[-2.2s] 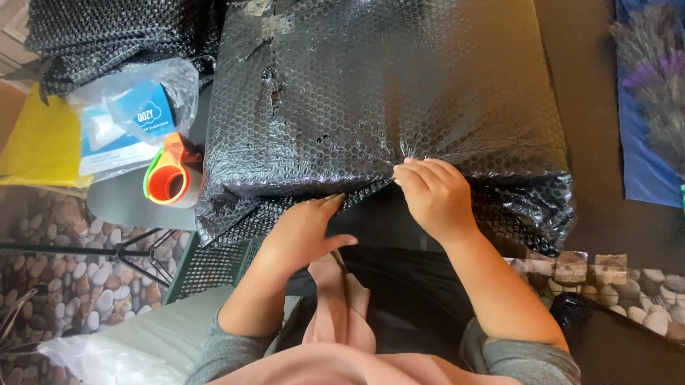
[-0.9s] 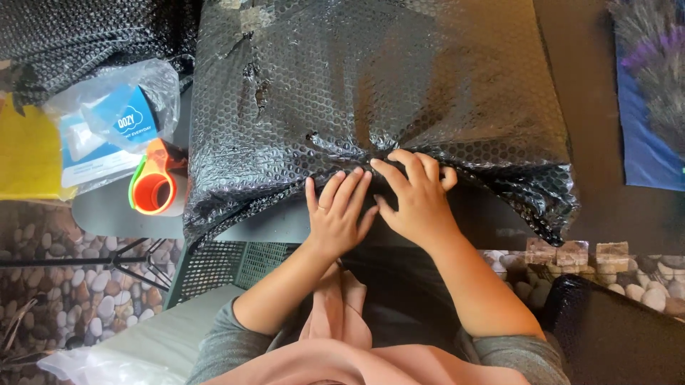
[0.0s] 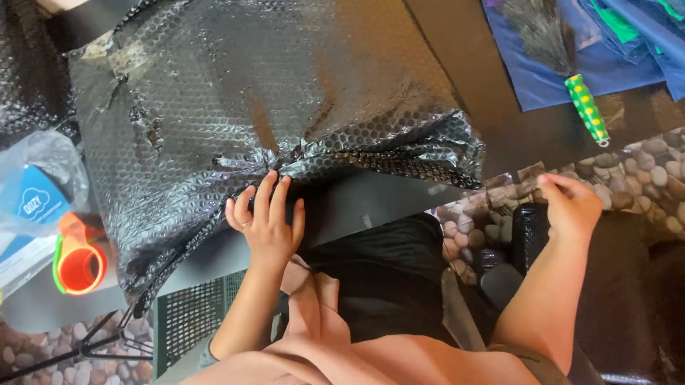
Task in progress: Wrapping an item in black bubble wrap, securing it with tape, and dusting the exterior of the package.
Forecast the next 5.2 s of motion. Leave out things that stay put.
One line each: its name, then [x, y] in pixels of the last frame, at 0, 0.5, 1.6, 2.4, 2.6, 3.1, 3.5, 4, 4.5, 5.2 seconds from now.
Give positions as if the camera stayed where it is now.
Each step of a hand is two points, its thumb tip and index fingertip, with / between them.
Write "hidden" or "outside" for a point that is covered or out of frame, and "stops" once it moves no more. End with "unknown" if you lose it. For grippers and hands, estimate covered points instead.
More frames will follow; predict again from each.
black bubble-wrapped package: [262, 107] [270, 97] [256, 88] [281, 61] [283, 59] [280, 65] [280, 70] [282, 67] [298, 74] [279, 98]
piece of clear tape: [541, 180] [398, 197] [257, 169] [321, 129] stops
piece of clear tape: [501, 191] [501, 191] [501, 191] [501, 191] [501, 191] [501, 191] [501, 191] [501, 191] [506, 188] [514, 183]
left hand: [297, 196]/[286, 180] [285, 202]/[279, 202] [234, 236]/[218, 223] [206, 277]/[207, 257] [230, 280]/[220, 279] [276, 270]/[250, 246] [255, 252]/[248, 234] [235, 235]/[211, 233] [216, 236]/[206, 236] [216, 238]/[211, 239]
right hand: [543, 178]/[547, 177] [429, 187]/[436, 186] [274, 188]/[264, 165] [245, 244]/[240, 246] [258, 247]/[251, 249] [287, 254]/[286, 258] [238, 267]/[240, 264] [212, 234]/[217, 236] [463, 147]/[466, 139] [522, 188]/[522, 189]

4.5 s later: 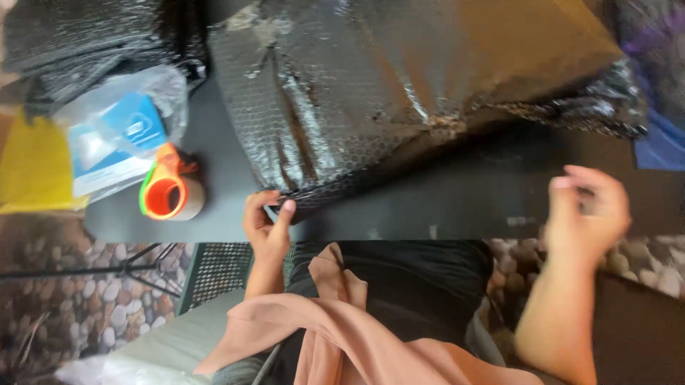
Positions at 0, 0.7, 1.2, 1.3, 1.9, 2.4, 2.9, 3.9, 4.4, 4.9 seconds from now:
black bubble-wrapped package: [412, 70] [382, 89] [397, 69] [397, 68] [395, 55] [403, 56] [394, 48] [358, 91] [359, 88] [362, 75]
piece of clear tape: [590, 238] [603, 237] [332, 227] [302, 215] [292, 196] [292, 197] hidden hidden hidden hidden
left hand: [288, 202]/[280, 199] [286, 203]/[282, 203] [291, 200]/[284, 196] [292, 199]/[284, 195] [292, 197]/[286, 194] [272, 219]/[267, 205] [307, 194]/[289, 168] [433, 226]/[432, 229] [407, 255]/[407, 254] [462, 233]/[450, 228]
right hand: [560, 184]/[567, 177] [607, 245]/[606, 246] [343, 218]/[346, 213] [313, 211]/[312, 205] [296, 204]/[287, 192] [295, 218]/[273, 199] [547, 155]/[552, 144] [473, 241]/[478, 231] [452, 227]/[434, 220] [441, 229]/[448, 232]

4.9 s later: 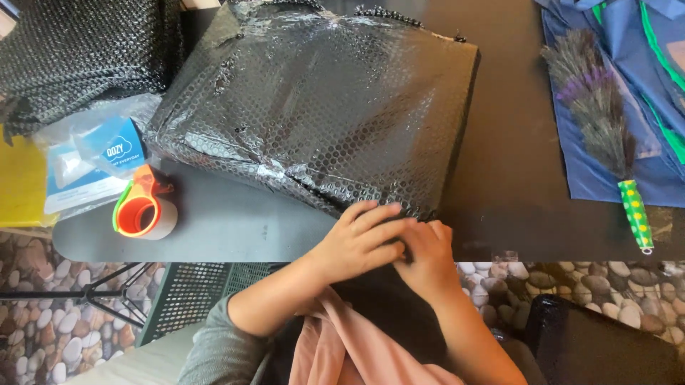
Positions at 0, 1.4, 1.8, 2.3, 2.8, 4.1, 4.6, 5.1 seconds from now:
black bubble-wrapped package: [326, 112] [315, 106] [315, 108] [322, 108] [322, 111] [340, 93] [329, 95] [327, 103]
feather duster with green handle: [601, 118] [601, 118] [601, 118] [601, 118] [601, 118] [582, 75] [264, 147] [242, 114]
piece of clear tape: [505, 260] [512, 265] [498, 258] [381, 204] [380, 202] [446, 159] stops
left hand: [408, 252]/[399, 248] [439, 258]/[422, 216] [444, 254]/[423, 215] [444, 252]/[429, 231] [437, 251]/[429, 229] [177, 173]/[176, 152] [172, 189]/[174, 168] [161, 187]/[167, 167]
right hand: [399, 252]/[404, 255] [515, 267]/[516, 271] [508, 270]/[508, 276] [393, 208]/[402, 208] [381, 213]/[378, 190] [608, 179]/[615, 190] [391, 124]/[382, 113] [377, 105]/[370, 91]

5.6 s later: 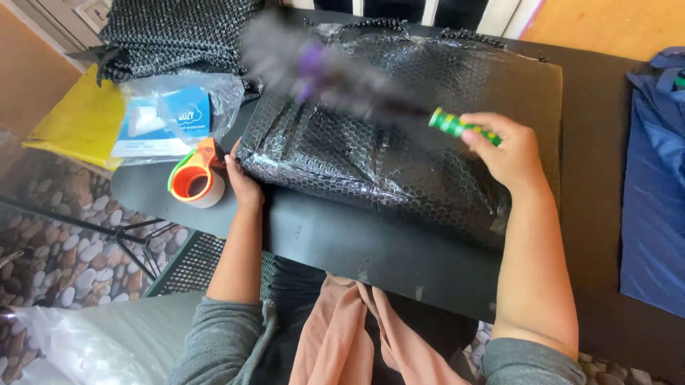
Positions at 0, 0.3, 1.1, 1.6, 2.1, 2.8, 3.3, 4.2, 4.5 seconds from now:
feather duster with green handle: [353, 86] [362, 103] [483, 71] [509, 66] [473, 101] [560, 126] [534, 185] [488, 47] outside
left hand: [225, 153]/[238, 134] [222, 157]/[241, 138] [225, 162]/[245, 145] stops
right hand: [462, 135]/[462, 121] [464, 139]/[463, 126] [566, 154]/[571, 139] [585, 154]/[599, 143] [576, 162]/[586, 149] outside outside/[684, 197] unknown

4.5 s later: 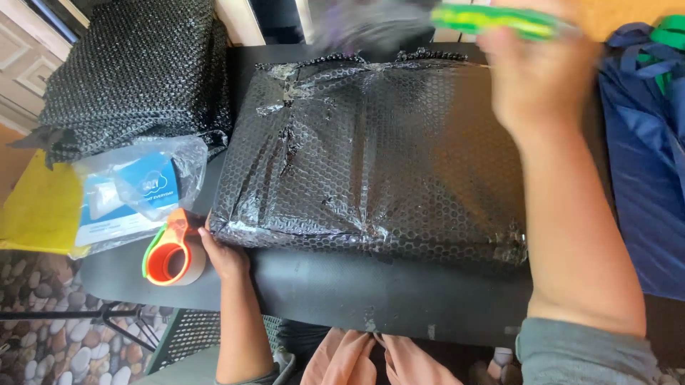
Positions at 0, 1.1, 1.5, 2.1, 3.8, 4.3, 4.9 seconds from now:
black bubble-wrapped package: [385, 160] [385, 160] [385, 160] [385, 160] [385, 160] [403, 153] [406, 163]
feather duster with green handle: [401, 21] [408, 64] [411, 79] [241, 161] [488, 87] [632, 322] outside
left hand: [201, 232]/[213, 210] [205, 232]/[219, 208] [204, 232]/[218, 208] [192, 246]/[197, 220] [201, 236]/[218, 212] [217, 240]/[251, 213] [218, 236]/[246, 215]

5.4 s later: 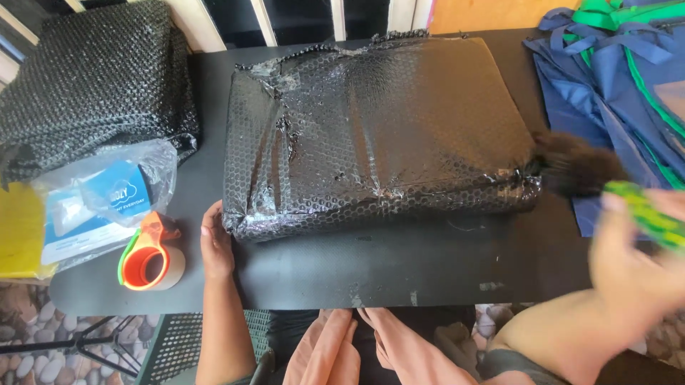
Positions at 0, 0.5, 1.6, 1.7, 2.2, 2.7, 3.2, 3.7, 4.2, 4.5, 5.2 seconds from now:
black bubble-wrapped package: [375, 134] [375, 134] [375, 134] [375, 134] [375, 134] [369, 134] [385, 126] [370, 78] [361, 128] stops
feather duster with green handle: [586, 171] [396, 235] [418, 152] [421, 142] [554, 196] [599, 227] [599, 227] [599, 227] [599, 227] [566, 216] [293, 10]
left hand: [205, 228]/[223, 203] [205, 230]/[217, 202] [207, 222]/[223, 197] [206, 222]/[222, 197] [205, 224]/[223, 203] [207, 218]/[217, 200] [126, 241]/[110, 195] [195, 155]/[195, 145] [220, 146]/[218, 146] [208, 151]/[226, 153] [212, 158]/[225, 162]
right hand: [579, 180]/[620, 189] [571, 162]/[604, 125] unknown

